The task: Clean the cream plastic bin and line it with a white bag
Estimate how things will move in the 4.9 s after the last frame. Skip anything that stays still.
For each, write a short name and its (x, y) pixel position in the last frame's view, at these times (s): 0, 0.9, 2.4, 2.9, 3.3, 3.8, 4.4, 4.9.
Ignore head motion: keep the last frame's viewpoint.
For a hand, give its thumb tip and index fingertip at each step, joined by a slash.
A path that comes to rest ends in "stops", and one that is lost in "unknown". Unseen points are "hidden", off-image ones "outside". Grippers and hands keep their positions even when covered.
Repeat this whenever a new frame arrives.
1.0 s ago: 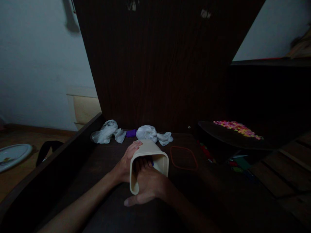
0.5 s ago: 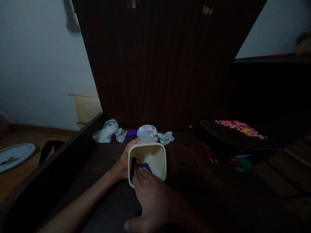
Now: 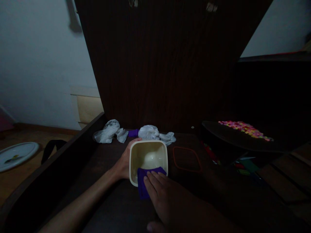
cream plastic bin: (148, 162) (152, 167) (150, 165) (151, 165) (150, 165) (149, 164) (152, 167) (150, 167)
purple cleaning cloth: (148, 179) (149, 164) (154, 172) (150, 163) (145, 164) (141, 177) (154, 170) (148, 163)
left hand: (144, 173)/(141, 142) (146, 180)/(142, 148) (145, 175)/(140, 144) (145, 178)/(141, 146) (145, 175)/(140, 147) (143, 174)/(139, 145) (146, 180)/(142, 147) (145, 179)/(140, 148)
right hand: (143, 223)/(141, 179) (134, 190)/(139, 163) (144, 215)/(145, 175) (134, 203)/(139, 164) (130, 206)/(132, 166) (132, 226)/(131, 173) (143, 217)/(144, 177) (136, 207)/(138, 163)

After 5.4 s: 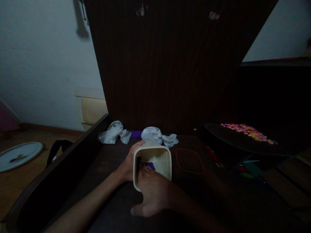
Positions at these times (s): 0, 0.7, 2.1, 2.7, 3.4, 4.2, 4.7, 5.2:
purple cleaning cloth: (146, 167) (157, 174) (146, 176) (156, 172) (149, 165) (158, 178) (154, 165) (151, 163)
right hand: (131, 215)/(134, 169) (150, 220)/(146, 180) (140, 189)/(135, 177) (149, 220)/(150, 175) (132, 201)/(136, 165) (150, 226)/(149, 182) (139, 188)/(144, 166) (134, 210)/(139, 165)

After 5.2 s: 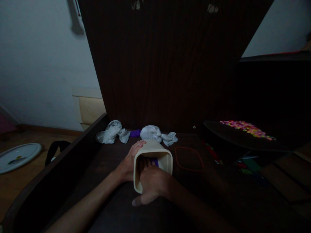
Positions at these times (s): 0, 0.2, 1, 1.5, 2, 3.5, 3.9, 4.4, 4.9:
cream plastic bin: (153, 166) (152, 165) (153, 166) (153, 166) (151, 164) (155, 157) (157, 153) (151, 158) (151, 160)
purple cleaning cloth: (150, 162) (149, 164) (158, 176) (151, 162) hidden (158, 167) (151, 164) (142, 170) (156, 171)
left hand: (148, 175)/(143, 147) (148, 174)/(142, 146) (149, 178)/(143, 145) (149, 176)/(143, 147) (147, 171)/(141, 145) (147, 170)/(144, 142) (148, 170)/(143, 142) (143, 161)/(140, 143) (146, 174)/(142, 143)
right hand: (133, 209)/(139, 164) (133, 217)/(136, 166) (154, 194)/(149, 180) (132, 192)/(139, 165) unknown

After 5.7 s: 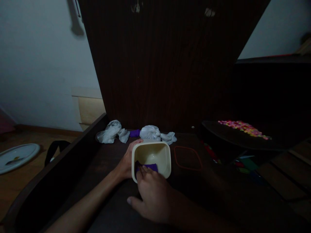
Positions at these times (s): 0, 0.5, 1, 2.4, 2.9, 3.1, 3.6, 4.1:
purple cleaning cloth: (147, 168) (143, 171) (160, 168) (144, 166) (155, 164) (156, 160) (145, 163) (139, 161)
right hand: (128, 200)/(136, 172) (126, 211)/(132, 171) (153, 197)/(152, 171) (130, 208)/(134, 173) (148, 209)/(151, 173) (152, 211)/(153, 176) (129, 207)/(133, 173) (124, 197)/(127, 173)

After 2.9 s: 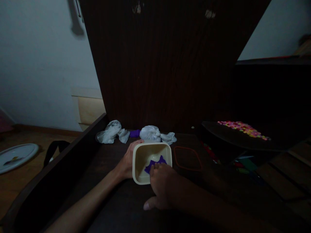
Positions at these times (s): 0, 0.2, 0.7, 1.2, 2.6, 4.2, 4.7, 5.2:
purple cleaning cloth: (155, 164) (156, 161) (145, 164) (139, 161) (144, 164) hidden (145, 161) (150, 163)
left hand: (146, 172)/(142, 144) (146, 171)/(143, 146) (146, 168)/(142, 145) (146, 169)/(142, 145) (146, 168)/(141, 145) (147, 172)/(143, 147) (141, 164)/(141, 147) (147, 172)/(142, 147)
right hand: (148, 210)/(151, 173) (152, 212)/(153, 177) (129, 208)/(133, 173) (124, 198)/(127, 174) (124, 216)/(131, 170) unknown

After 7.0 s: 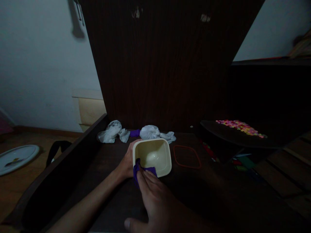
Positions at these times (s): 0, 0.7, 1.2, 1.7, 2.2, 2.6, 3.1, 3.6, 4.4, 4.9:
purple cleaning cloth: (143, 172) (160, 167) (149, 168) (146, 167) (158, 164) (153, 158) (150, 160) (148, 168) (153, 160) (150, 159)
left hand: (145, 164)/(141, 144) (149, 171)/(144, 144) (147, 168)/(144, 145) (146, 167)/(143, 144) (149, 172)/(144, 144) (148, 169)/(144, 145) (148, 168)/(143, 144) (148, 170)/(143, 144) (149, 171)/(144, 144) (147, 166)/(143, 143)
right hand: (126, 224)/(133, 169) (154, 194)/(153, 171) (133, 205)/(139, 173) (130, 209)/(135, 175) (153, 209)/(152, 170) (136, 206)/(142, 176) (132, 202)/(135, 173) (147, 228)/(136, 171) (150, 208)/(149, 176) (135, 206)/(134, 173)

